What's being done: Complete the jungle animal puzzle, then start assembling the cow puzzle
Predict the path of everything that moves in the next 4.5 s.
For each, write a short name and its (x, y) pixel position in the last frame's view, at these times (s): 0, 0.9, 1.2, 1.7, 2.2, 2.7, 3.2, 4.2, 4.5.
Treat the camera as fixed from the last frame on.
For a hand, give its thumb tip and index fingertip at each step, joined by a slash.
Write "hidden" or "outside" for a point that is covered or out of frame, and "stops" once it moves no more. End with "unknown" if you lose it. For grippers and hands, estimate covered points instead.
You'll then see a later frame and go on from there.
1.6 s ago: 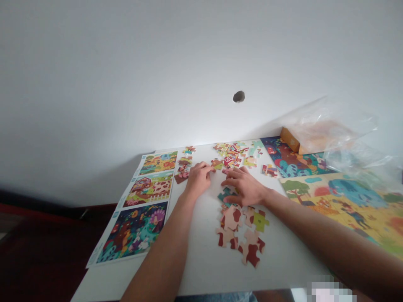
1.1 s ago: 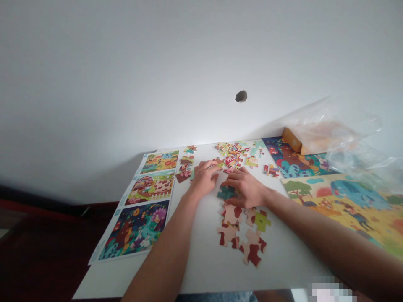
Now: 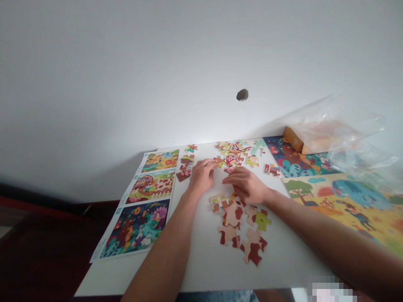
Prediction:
dark red patterned puzzle piece: (184, 173) (187, 172) (196, 161) (181, 159) stops
left hand: (210, 171)/(220, 166) (221, 171)/(210, 163) (226, 177)/(224, 161) (209, 167)/(215, 163) (214, 168)/(218, 161) (216, 169)/(220, 161) (219, 170)/(218, 160) (224, 175)/(228, 164) (219, 167)/(223, 161)
right hand: (236, 187)/(222, 184) (238, 172)/(242, 163) (232, 178)/(228, 168) (237, 172)/(240, 159) (226, 156)/(226, 144) (235, 190)/(226, 168) (238, 179)/(233, 166) (236, 179)/(228, 165) (235, 176)/(233, 170)

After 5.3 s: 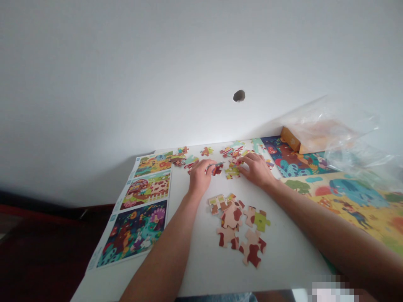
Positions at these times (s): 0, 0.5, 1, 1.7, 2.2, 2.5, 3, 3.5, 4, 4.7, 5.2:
left hand: (212, 165)/(216, 164) (219, 175)/(217, 158) (222, 177)/(224, 170) (205, 166)/(196, 162) (209, 168)/(206, 161) (197, 166)/(184, 162) (191, 167)/(183, 168) (195, 169)/(191, 164) (200, 171)/(203, 164) (209, 171)/(208, 164) (202, 163)/(201, 160)
right hand: (239, 166)/(237, 162) (234, 178)/(230, 171) (234, 175)/(231, 161) (237, 177)/(229, 168) (237, 176)/(229, 167) (238, 173)/(230, 167) (241, 169)/(232, 165) (241, 169)/(234, 167) (239, 172)/(230, 169) (244, 170)/(231, 169) (244, 171)/(231, 168)

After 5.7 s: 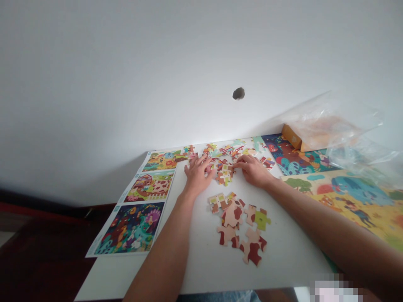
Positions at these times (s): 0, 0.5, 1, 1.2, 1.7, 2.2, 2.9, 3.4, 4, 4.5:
right hand: (245, 169)/(231, 166) (244, 169)/(231, 167) (244, 168)/(232, 166) (245, 168)/(232, 166) (241, 178)/(227, 172) (240, 174)/(230, 166) (240, 167)/(233, 163) (228, 148)/(227, 145) (253, 164)/(253, 153) (267, 160)/(265, 162)

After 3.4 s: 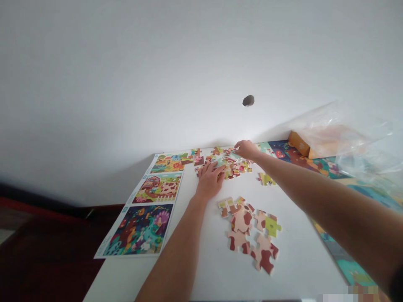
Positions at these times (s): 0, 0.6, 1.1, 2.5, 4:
pink cow puzzle piece with brown spot: (242, 220) (242, 220) (242, 220) (242, 220) (238, 206)
left hand: (222, 175)/(224, 166) (225, 177)/(223, 168) (224, 177)/(224, 168) (240, 182)/(240, 185) (223, 216)/(225, 204)
right hand: (235, 153)/(234, 150) (260, 169)/(260, 158) (275, 165)/(273, 167) (251, 188)/(245, 184) (246, 212)/(238, 201)

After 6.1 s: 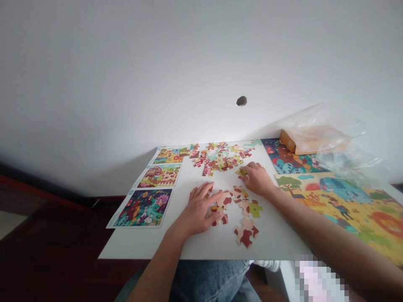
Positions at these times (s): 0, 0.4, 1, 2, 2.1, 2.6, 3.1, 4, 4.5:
cream puzzle piece with brown edges: (220, 216) (214, 210) (205, 212) (200, 210) (201, 210) (197, 207) (194, 205) stops
pink cow puzzle piece with brown spot: (223, 199) (219, 198) (216, 201) (216, 207) (216, 207) (216, 207) (216, 207) (216, 207) hidden
lime green puzzle piece: (244, 172) (231, 180) (226, 184) (226, 185) (227, 185) (228, 184) (228, 184) (231, 184) (232, 183)
left hand: (218, 212)/(223, 193) (212, 206)/(219, 190) (200, 206)/(212, 189) (202, 196)/(208, 186) (201, 195)/(209, 188) (208, 200)/(210, 190) (190, 194)/(199, 194) (247, 240)/(253, 230) (225, 210)/(228, 197)
right hand: (241, 176)/(240, 171) (236, 184)/(229, 179) (234, 196)/(226, 187) (234, 196)/(227, 186) (234, 195)/(228, 184) (237, 190)/(229, 181) (242, 180)/(233, 174) (237, 182)/(232, 177) (240, 184)/(233, 181)

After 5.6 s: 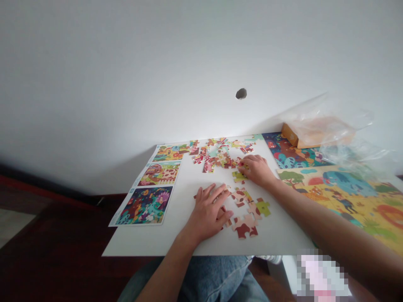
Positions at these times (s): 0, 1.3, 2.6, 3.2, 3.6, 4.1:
left hand: (229, 212)/(232, 194) (220, 200)/(219, 182) (218, 201)/(217, 184) (213, 199)/(215, 183) (213, 198)/(216, 184) (214, 198)/(218, 189)
right hand: (240, 169)/(240, 164) (237, 179)/(231, 178) (236, 199)/(234, 198) (236, 201)/(227, 196) (237, 191)/(238, 189) (235, 198)/(230, 186)

